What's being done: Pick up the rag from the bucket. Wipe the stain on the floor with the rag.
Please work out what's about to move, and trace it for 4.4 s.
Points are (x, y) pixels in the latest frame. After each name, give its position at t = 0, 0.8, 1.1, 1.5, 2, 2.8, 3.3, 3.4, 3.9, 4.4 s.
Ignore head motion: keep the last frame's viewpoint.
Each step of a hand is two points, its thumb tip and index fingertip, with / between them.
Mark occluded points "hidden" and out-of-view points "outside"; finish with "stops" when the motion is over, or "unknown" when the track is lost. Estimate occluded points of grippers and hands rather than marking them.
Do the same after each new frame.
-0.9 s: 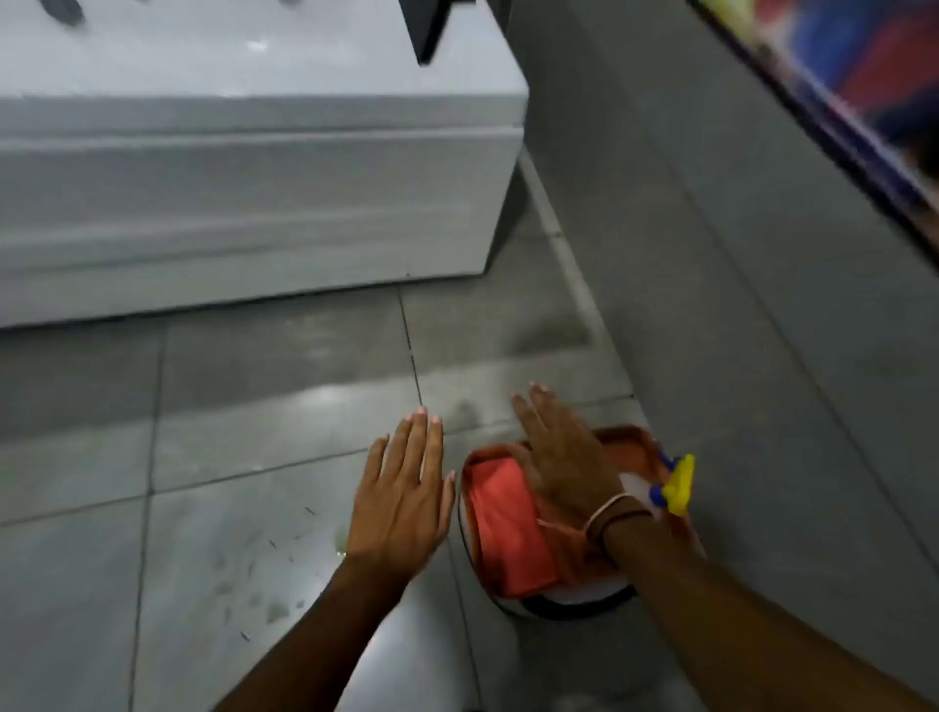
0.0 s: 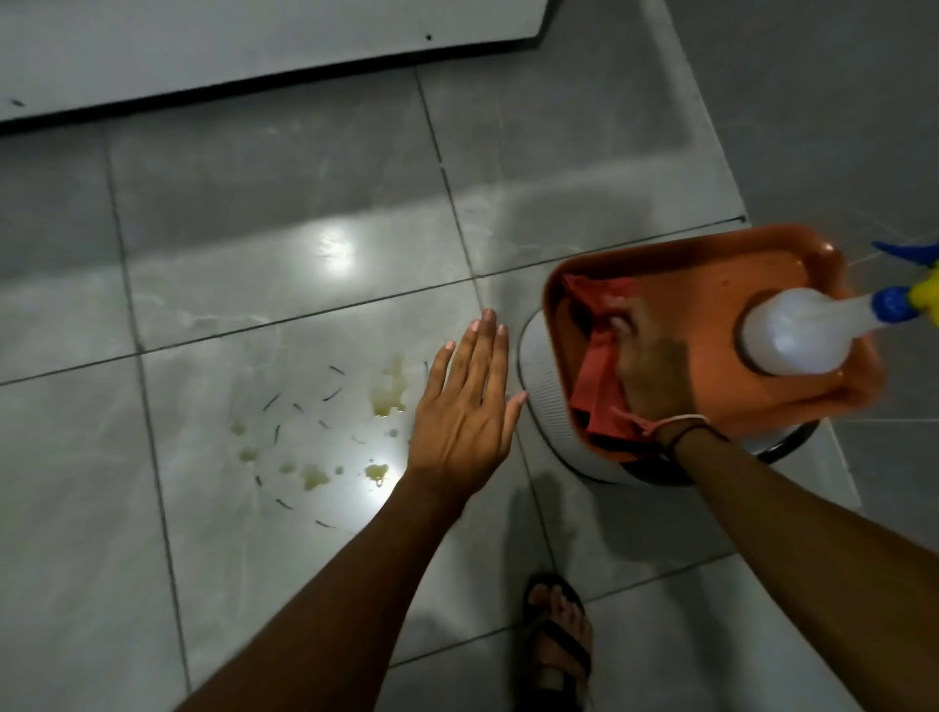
red rag: (605, 360) (450, 440) (396, 463) (420, 421) (421, 489) (406, 405) (336, 477) (324, 402) (332, 566) (318, 515)
left hand: (517, 388)/(492, 329) (243, 521)/(214, 492) (248, 517)/(218, 490) (242, 517)/(217, 489) (238, 518)/(216, 489) (237, 518)/(215, 489) (220, 522)/(197, 497) stops
right hand: (621, 322)/(610, 308) (456, 414)/(459, 387) (390, 444)/(389, 408) (418, 397)/(425, 363) (414, 484)/(399, 450) (394, 379)/(413, 342) (331, 474)/(304, 456) (325, 384)/(311, 356) (321, 584)/(286, 579) (308, 515)/(293, 478)

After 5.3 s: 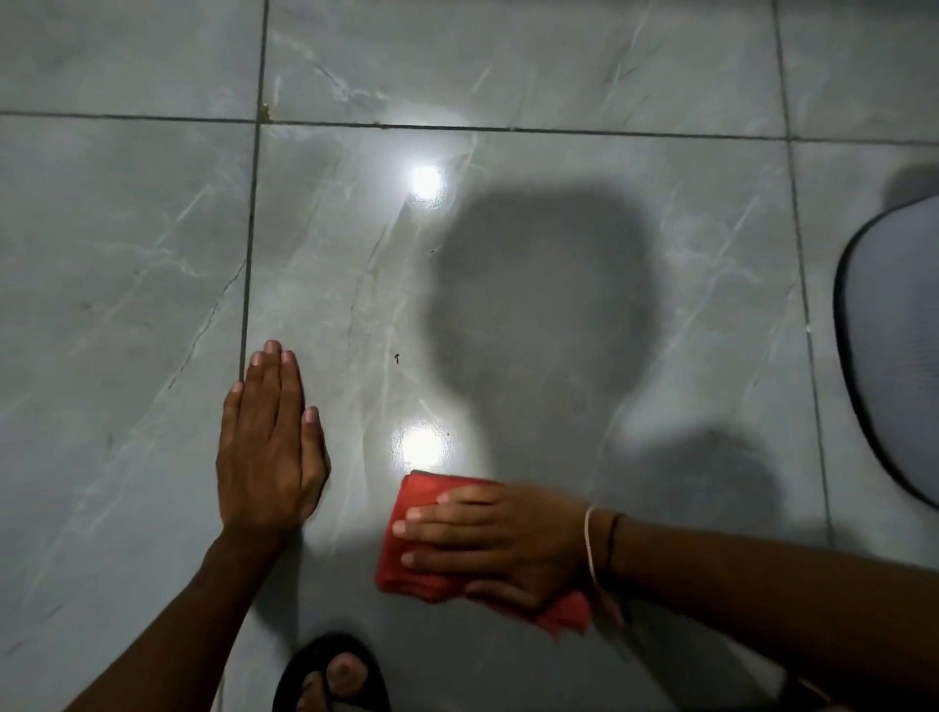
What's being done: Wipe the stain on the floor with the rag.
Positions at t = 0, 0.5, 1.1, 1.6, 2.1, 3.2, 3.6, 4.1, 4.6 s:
red rag: (477, 548) (449, 444) (466, 515) (496, 265) (418, 214) (678, 352) (410, 416) (615, 348) (607, 383)
left hand: (302, 412)/(278, 357) (303, 411)/(281, 356) (303, 412)/(279, 356) (305, 412)/(281, 356) (298, 413)/(278, 359) (254, 416)/(236, 362) (263, 411)/(236, 359) (260, 409)/(233, 357) (426, 385)/(389, 311)
right hand: (465, 571)/(414, 541) (424, 442)/(392, 389) (427, 516)/(385, 477) (463, 250)/(464, 192) (383, 201)/(370, 146) (642, 335)/(631, 278) (381, 416)/(362, 358) (584, 331)/(610, 277) (636, 388)/(601, 287)

